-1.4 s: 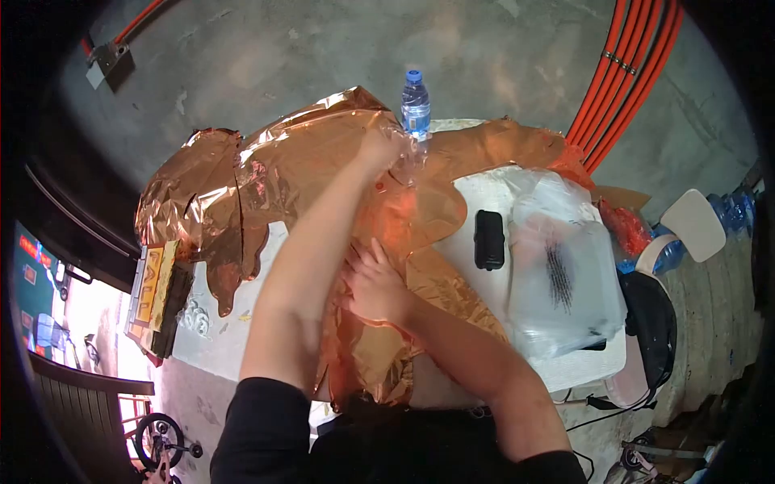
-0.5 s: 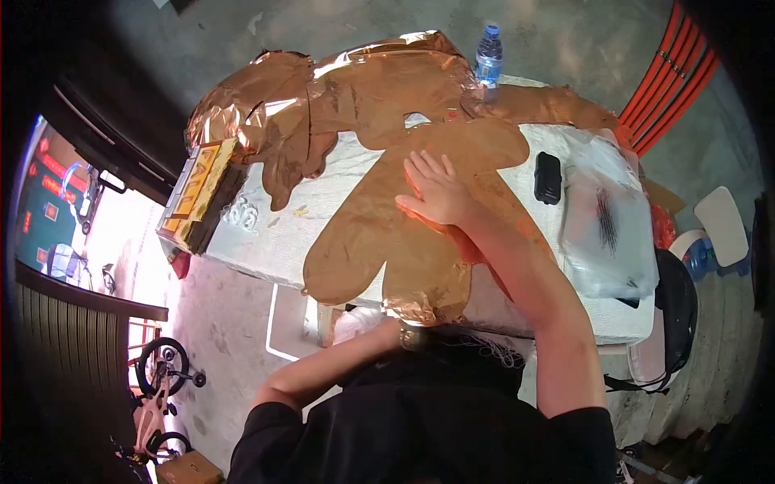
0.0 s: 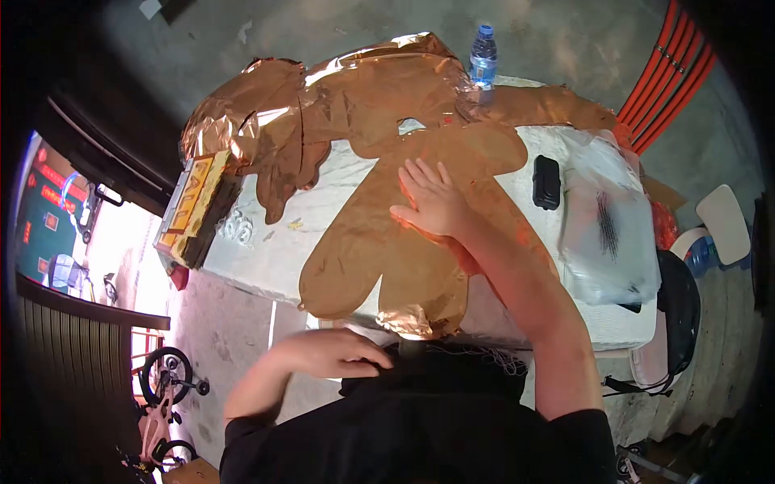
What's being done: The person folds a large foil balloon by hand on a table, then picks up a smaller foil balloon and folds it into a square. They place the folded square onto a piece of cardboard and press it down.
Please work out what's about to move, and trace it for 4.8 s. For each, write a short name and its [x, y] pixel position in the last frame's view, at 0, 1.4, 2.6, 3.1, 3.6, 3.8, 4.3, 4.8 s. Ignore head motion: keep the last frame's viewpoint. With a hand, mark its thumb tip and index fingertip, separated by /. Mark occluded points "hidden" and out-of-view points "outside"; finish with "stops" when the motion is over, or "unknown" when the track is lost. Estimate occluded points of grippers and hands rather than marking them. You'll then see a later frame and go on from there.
small copper bow-shaped foil balloon: [418, 230] [445, 218] [443, 221] [436, 207] [428, 220] [417, 220] stops
left hand: [376, 371]/[386, 365] [445, 176]/[453, 161] [444, 177]/[462, 167] [443, 177]/[451, 169] [443, 176]/[440, 174] stops
right hand: [395, 211]/[405, 167] [517, 244]/[531, 229] [516, 218]/[516, 202] [393, 248]/[383, 220] [445, 223]/[459, 181] [424, 255]/[435, 205] [438, 271]/[429, 223] [439, 218]/[452, 178]

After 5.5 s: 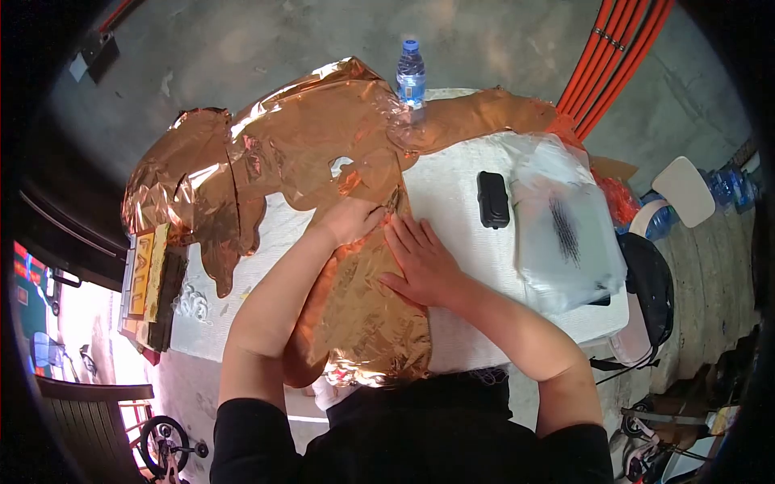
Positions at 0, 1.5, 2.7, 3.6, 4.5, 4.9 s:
small copper bow-shaped foil balloon: [367, 269] [365, 270] [370, 259] [369, 256] [348, 283] [347, 287]
left hand: [381, 212]/[378, 210] [380, 205]/[382, 201] [401, 181]/[402, 156] [408, 183]/[403, 156] [287, 340]/[258, 324] [278, 343]/[279, 343]
right hand: [382, 278]/[391, 226] [380, 294]/[383, 241] [381, 295]/[382, 242] [382, 294]/[383, 242] [383, 300]/[382, 240] unknown

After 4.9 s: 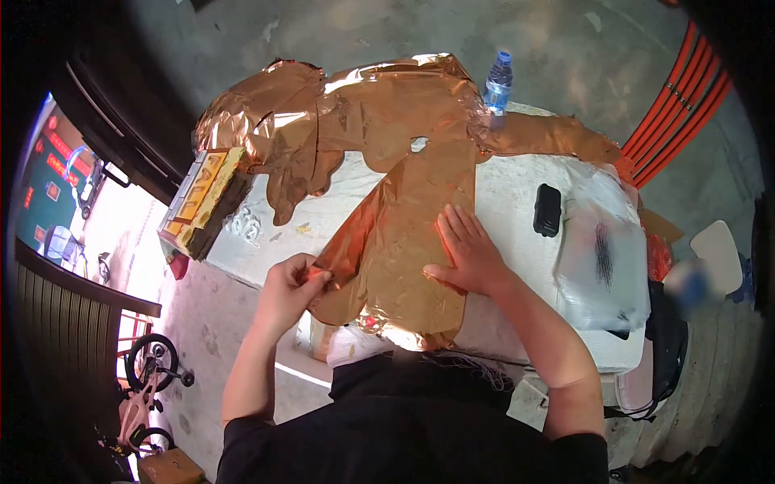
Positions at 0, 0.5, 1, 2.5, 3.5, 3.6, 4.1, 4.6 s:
small copper bow-shaped foil balloon: [406, 242] [437, 234] [407, 240] [432, 230] [431, 236] [433, 238] stops
left hand: [324, 274]/[324, 275] [444, 316]/[451, 299] [343, 255]/[351, 250] [409, 267]/[417, 226] [411, 272]/[424, 225] stops

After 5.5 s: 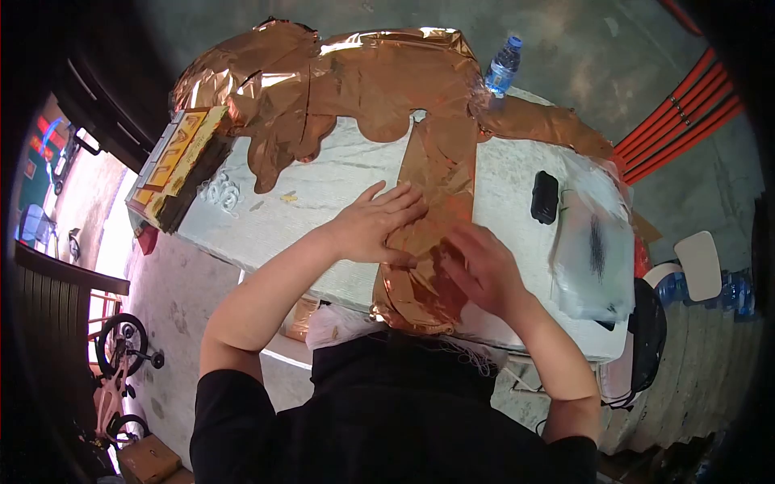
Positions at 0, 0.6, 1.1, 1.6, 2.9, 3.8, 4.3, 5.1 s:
small copper bow-shaped foil balloon: [434, 220] [427, 210] [428, 204] [433, 197] [432, 198] [433, 213] [429, 217] [430, 232]
left hand: [407, 263]/[424, 204] [406, 208]/[412, 169] [405, 205]/[417, 162] [423, 179]/[423, 137] [416, 198]/[422, 156] [408, 241]/[422, 200] [376, 278]/[400, 247] [379, 303]/[404, 258]
right hand: [449, 265]/[450, 239] [420, 258]/[434, 211] [420, 259]/[434, 210] [419, 260]/[435, 210] [438, 194]/[455, 160] [429, 206]/[454, 158] [429, 207]/[454, 158] [432, 221]/[452, 170]

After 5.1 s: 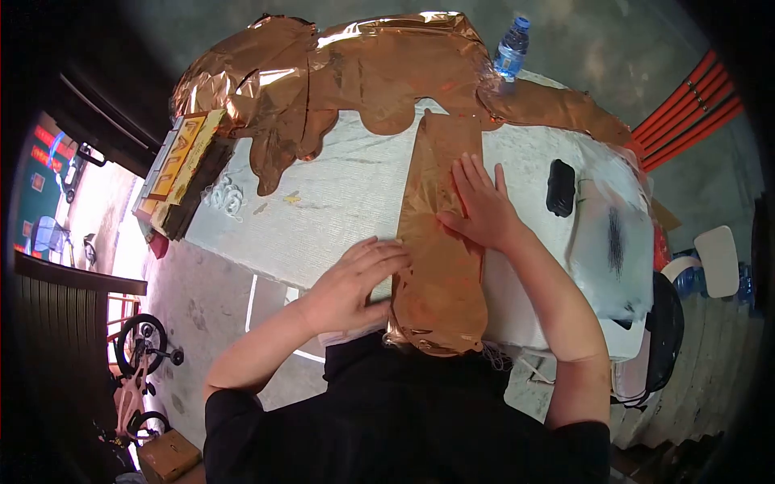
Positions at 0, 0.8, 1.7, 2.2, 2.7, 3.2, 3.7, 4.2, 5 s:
small copper bow-shaped foil balloon: [438, 230] [441, 234] [439, 234] [443, 234] [443, 240] [455, 169] [448, 173] [445, 175] [439, 178]
left hand: [386, 306]/[409, 260] [393, 259]/[414, 247] [399, 251]/[421, 242] [396, 242]/[422, 236] [402, 234]/[422, 224] [420, 194]/[420, 199] [412, 200]/[411, 172] [419, 255]/[438, 223] [418, 257]/[435, 228]
right hand: [442, 216]/[461, 162] [440, 219]/[460, 166] [441, 220]/[461, 168] [475, 263]/[457, 232] [466, 267]/[457, 253] [469, 199]/[467, 203] [469, 200]/[470, 207] [467, 201]/[466, 204] [447, 207]/[454, 165]

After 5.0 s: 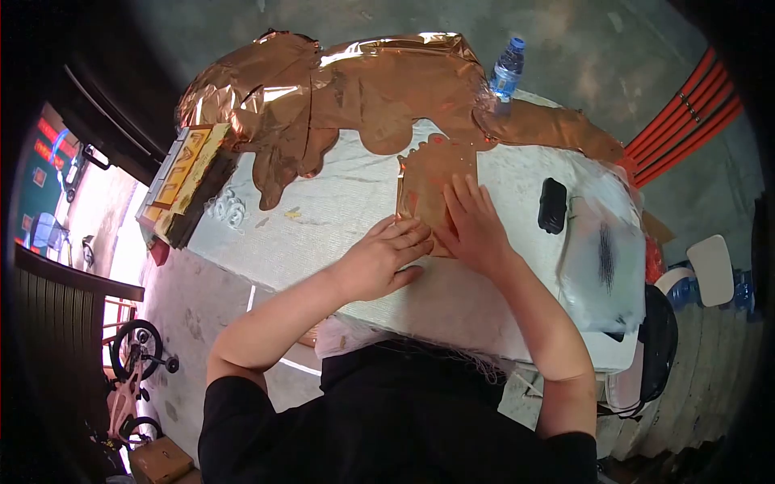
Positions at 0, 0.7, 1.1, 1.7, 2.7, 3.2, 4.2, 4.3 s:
left hand: [412, 273]/[430, 245] [391, 215]/[408, 195] [392, 202]/[405, 190] [406, 200]/[407, 167] [401, 198]/[406, 172] [402, 194]/[401, 167] [393, 182]/[403, 171] [395, 180]/[403, 169]

